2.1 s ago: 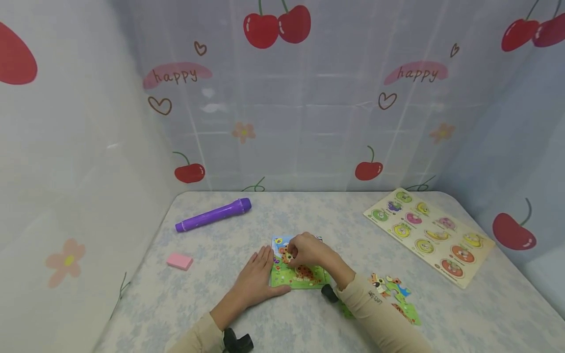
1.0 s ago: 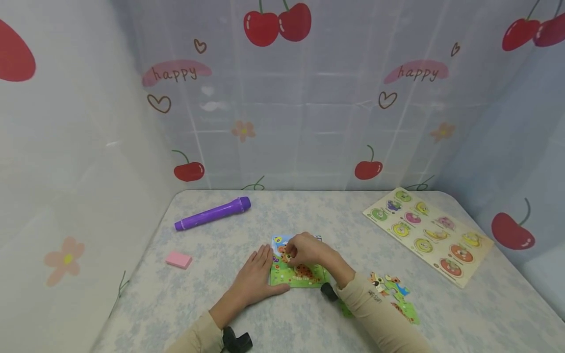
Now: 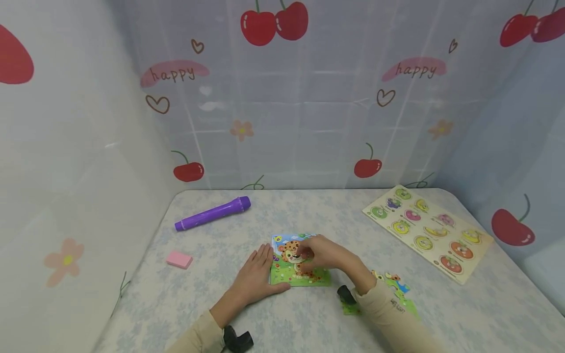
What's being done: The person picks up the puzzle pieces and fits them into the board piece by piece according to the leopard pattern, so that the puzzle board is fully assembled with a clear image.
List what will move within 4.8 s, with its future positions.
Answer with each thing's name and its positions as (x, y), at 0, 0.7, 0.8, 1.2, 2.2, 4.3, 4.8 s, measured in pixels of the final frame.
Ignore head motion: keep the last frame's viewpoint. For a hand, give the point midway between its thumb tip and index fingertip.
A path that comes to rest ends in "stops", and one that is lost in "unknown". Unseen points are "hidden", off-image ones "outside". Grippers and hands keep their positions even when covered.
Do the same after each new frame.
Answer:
right hand: (302, 263) (338, 263) (347, 264) (362, 272) (379, 285) (380, 284) (376, 279)

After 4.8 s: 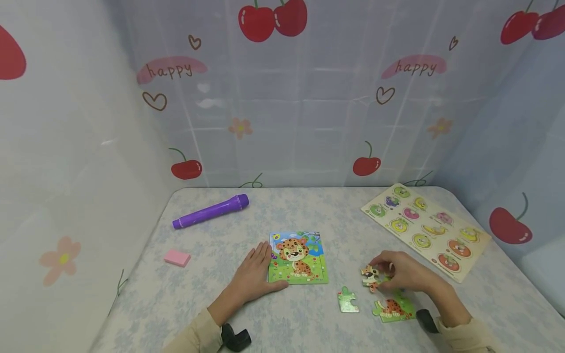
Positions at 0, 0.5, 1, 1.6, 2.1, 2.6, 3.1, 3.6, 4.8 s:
leopard face puzzle piece: (371, 277) (368, 276) (365, 275) (353, 266) (313, 254) (299, 251) stops
right hand: (374, 278) (372, 277) (370, 276) (358, 266) (320, 256) (302, 253) (300, 255) (300, 255) (296, 256)

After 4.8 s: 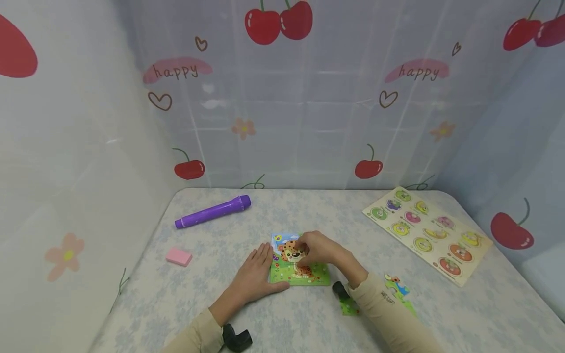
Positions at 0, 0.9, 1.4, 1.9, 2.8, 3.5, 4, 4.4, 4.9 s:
blue and green puzzle piece: (398, 285) (398, 285) (398, 285) (398, 285) (395, 284) (397, 289) (396, 287) (396, 286) (385, 275)
right hand: (298, 257) (311, 261) (332, 265) (357, 270) (392, 286) (396, 291) (395, 289) (395, 287) (384, 275)

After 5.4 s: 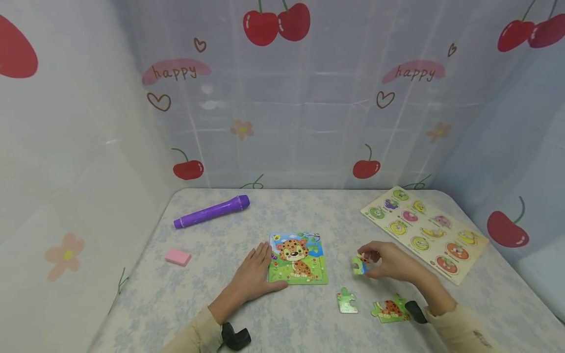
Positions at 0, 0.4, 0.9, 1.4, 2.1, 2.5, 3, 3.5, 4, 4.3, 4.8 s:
blue and green puzzle piece: (362, 265) (355, 263) (353, 263) (351, 265) (351, 265) (350, 266) (350, 264) stops
right hand: (363, 265) (357, 262) (354, 263) (352, 267) (351, 266) (351, 267) (350, 269) (352, 270) (352, 270) (354, 269) (351, 266)

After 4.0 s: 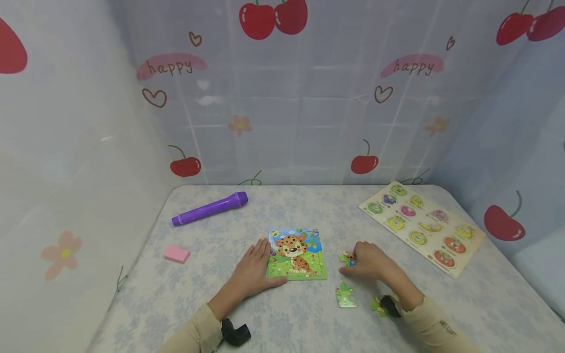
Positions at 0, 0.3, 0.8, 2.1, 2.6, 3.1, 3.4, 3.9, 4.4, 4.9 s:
blue and green puzzle piece: (349, 259) (350, 258) (349, 256) (315, 249) stops
right hand: (351, 266) (352, 265) (350, 261) (313, 253) (311, 253) (314, 250) (316, 251) stops

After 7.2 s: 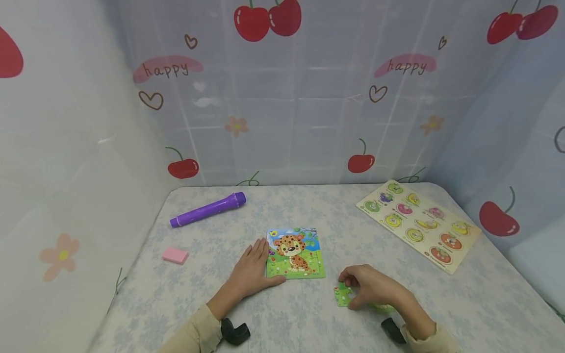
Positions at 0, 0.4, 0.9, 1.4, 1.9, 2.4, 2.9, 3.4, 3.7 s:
green grass puzzle piece: (343, 294) (341, 292) (327, 276) (303, 262) (283, 261) (278, 264) stops
right hand: (346, 297) (343, 293) (329, 276) (304, 263) (286, 262) stops

